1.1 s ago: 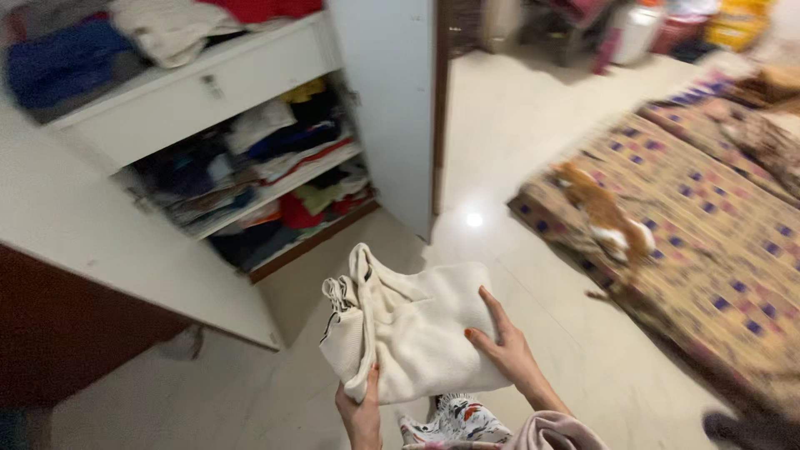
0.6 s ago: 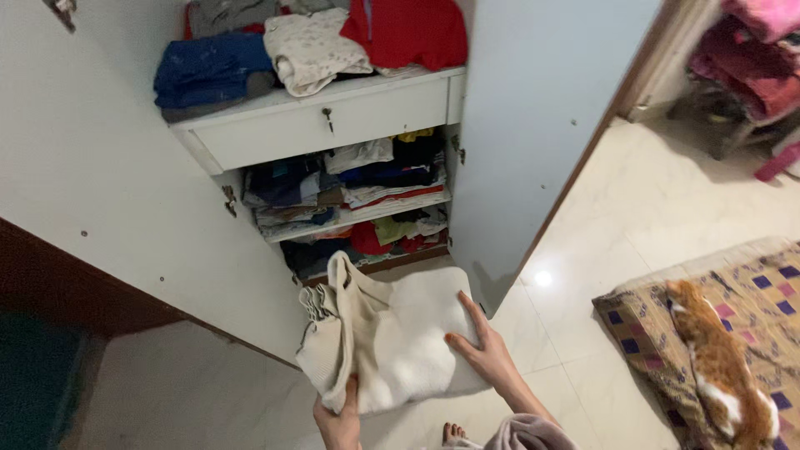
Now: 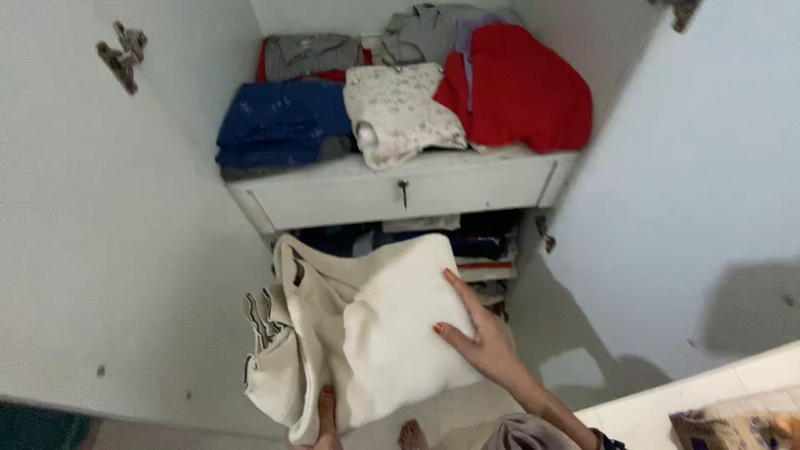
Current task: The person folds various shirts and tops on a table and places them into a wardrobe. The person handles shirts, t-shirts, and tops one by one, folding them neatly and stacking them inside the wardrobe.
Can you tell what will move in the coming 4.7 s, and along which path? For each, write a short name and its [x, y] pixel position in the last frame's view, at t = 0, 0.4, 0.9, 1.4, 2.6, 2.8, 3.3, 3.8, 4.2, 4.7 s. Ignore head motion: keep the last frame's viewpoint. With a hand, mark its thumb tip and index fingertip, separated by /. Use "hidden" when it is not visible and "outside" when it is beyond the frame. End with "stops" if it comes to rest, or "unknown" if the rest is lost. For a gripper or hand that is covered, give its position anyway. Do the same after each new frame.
folded cream sweater: [365, 335] [336, 173] outside [314, 51] hidden hidden hidden hidden hidden hidden
left hand: [325, 386]/[319, 382] [299, 229]/[289, 225] [264, 4]/[238, 8] [266, 60]/[238, 52] [493, 238]/[506, 237] [554, 420]/[573, 430] outside outside unknown
right hand: [437, 327]/[448, 271] [405, 171]/[423, 117] outside [367, 45]/[389, 42] [555, 326]/[589, 320] outside outside unknown

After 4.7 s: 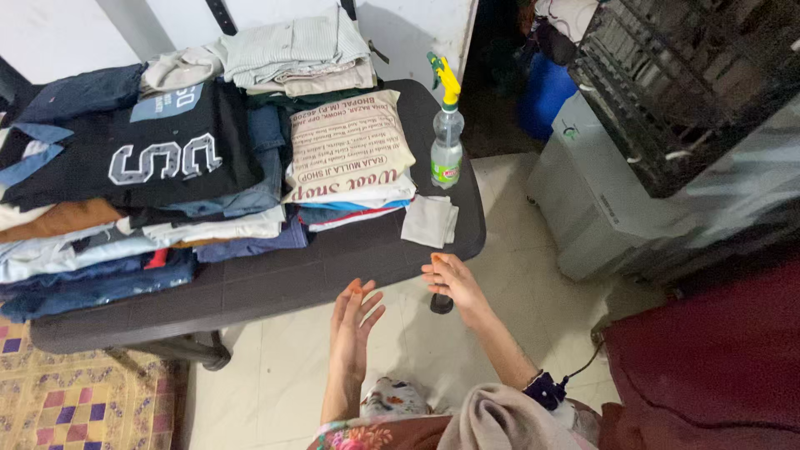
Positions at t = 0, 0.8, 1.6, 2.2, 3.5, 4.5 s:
cream shopping bag with maroon print: [349, 145] [347, 147] [347, 154] [357, 183] [329, 347] outside
left hand: [355, 294]/[358, 282] [345, 194]/[361, 200] [316, 179]/[323, 175] [330, 222]/[345, 213] [333, 415]/[330, 402] outside
right hand: [438, 259]/[432, 257] [387, 146]/[387, 153] [384, 136]/[376, 140] [396, 153]/[390, 160] [356, 286]/[344, 287] outside

